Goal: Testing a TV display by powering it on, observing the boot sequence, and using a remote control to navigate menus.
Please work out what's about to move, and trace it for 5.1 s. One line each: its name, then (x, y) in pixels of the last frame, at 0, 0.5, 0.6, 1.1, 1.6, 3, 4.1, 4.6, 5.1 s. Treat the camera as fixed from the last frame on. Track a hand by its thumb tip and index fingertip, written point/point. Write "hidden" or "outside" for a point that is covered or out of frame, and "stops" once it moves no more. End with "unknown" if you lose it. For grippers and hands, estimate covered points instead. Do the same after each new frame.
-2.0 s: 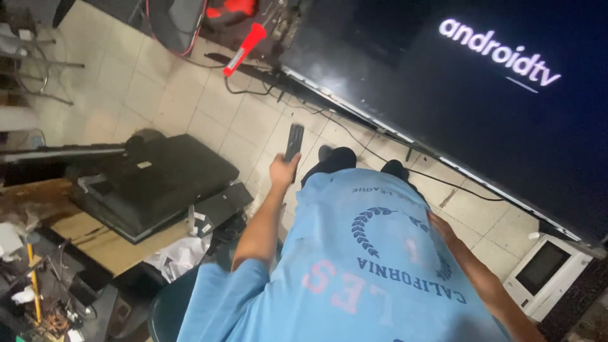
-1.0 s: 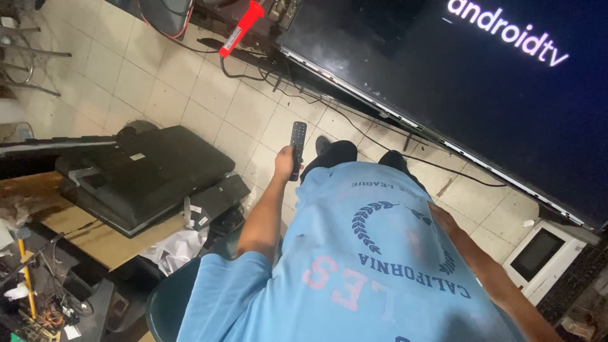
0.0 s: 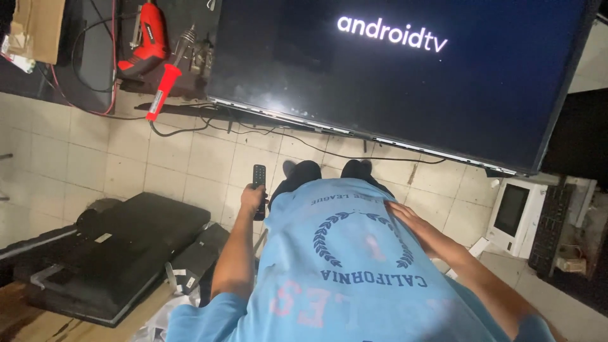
black TV remote control: (258, 192) (260, 193) (260, 194) (261, 194) (260, 194) (262, 194) (262, 193) (262, 195) (269, 200)
left hand: (269, 187)/(262, 186) (268, 189)/(261, 187) (268, 189)/(262, 187) (269, 190)/(263, 188) (270, 189)/(262, 188) (270, 189)/(264, 187) (272, 190)/(265, 187) (272, 191)/(263, 188) (274, 195)/(273, 198)
right hand: (396, 245)/(386, 211) (397, 245)/(387, 208) (397, 247)/(387, 208) (396, 247)/(385, 211) (393, 242)/(381, 209) (395, 246)/(381, 209) (395, 252)/(386, 210) (396, 245)/(384, 211) (599, 133)/(591, 138)

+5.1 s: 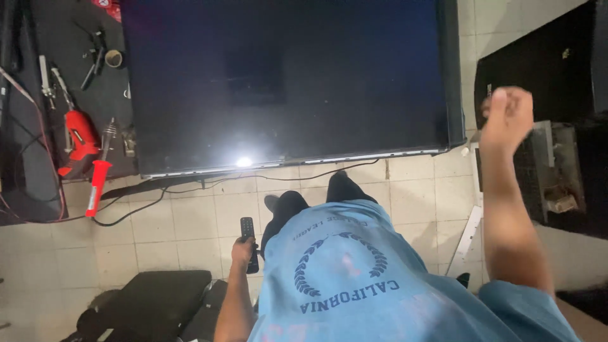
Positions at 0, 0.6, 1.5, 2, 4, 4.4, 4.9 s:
black TV remote control: (249, 244) (262, 253) (262, 240) (263, 244) (263, 233) (263, 238) (262, 243)
left hand: (252, 237)/(253, 240) (265, 245)/(266, 248) (265, 237)/(265, 238) (267, 242)/(267, 243) (273, 236)/(268, 237) (269, 236)/(267, 237) (268, 239)/(267, 242)
right hand: (495, 96)/(492, 102) (455, 90)/(461, 94) (457, 82)/(456, 104) (457, 80)/(456, 102) (457, 87)/(453, 103) stops

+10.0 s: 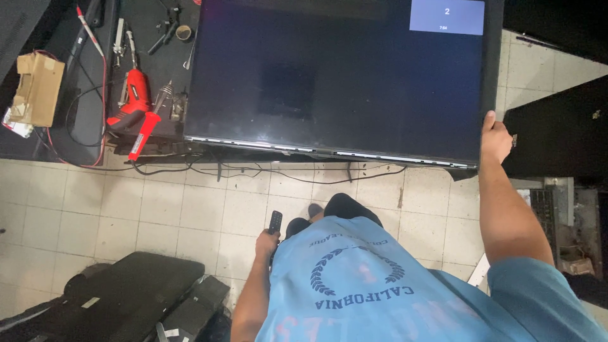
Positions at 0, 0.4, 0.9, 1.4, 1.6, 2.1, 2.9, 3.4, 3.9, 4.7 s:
black TV remote control: (273, 234) (270, 229) (278, 214) (283, 216) (284, 215) (287, 235) (277, 236) (280, 238) stops
left hand: (278, 232)/(276, 236) (274, 228)/(271, 230) (272, 211)/(283, 205) (272, 211)/(288, 207) (277, 215)/(288, 203) (286, 238)/(290, 210) (276, 239)/(275, 213) (279, 240)/(279, 213) (280, 237)/(279, 211) (280, 237)/(279, 208)

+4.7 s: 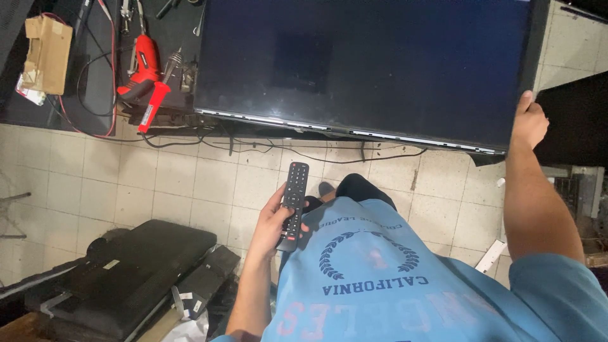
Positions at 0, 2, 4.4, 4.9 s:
black TV remote control: (293, 206) (273, 210) (294, 194) (303, 210)
left hand: (292, 210)/(291, 180) (275, 195)/(274, 201) (291, 198)/(301, 172) (300, 216)/(311, 186)
right hand: (530, 89)/(521, 117) outside (570, 102)/(555, 109) (536, 102)/(522, 125)

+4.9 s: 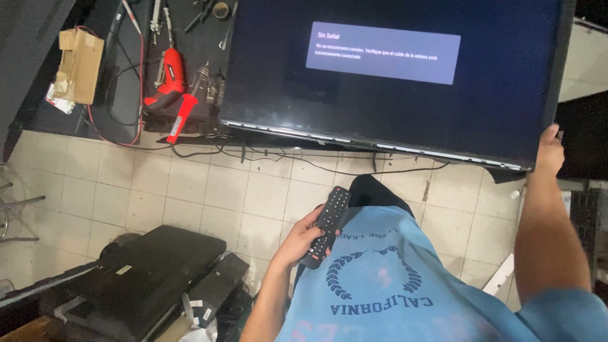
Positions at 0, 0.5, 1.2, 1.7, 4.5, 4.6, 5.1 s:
black TV remote control: (325, 227) (328, 224) (323, 215) (324, 216) outside stops
left hand: (322, 233)/(332, 202) (326, 229)/(331, 206) (320, 219)/(319, 194) (320, 220)/(323, 195) (210, 301)/(209, 294) (210, 301)/(215, 299) (144, 266)/(153, 267)
right hand: (556, 121)/(540, 143) (557, 119)/(537, 140) (560, 118)/(537, 141) (560, 120)/(532, 143) (207, 186)/(225, 179) (207, 174)/(217, 155) unknown

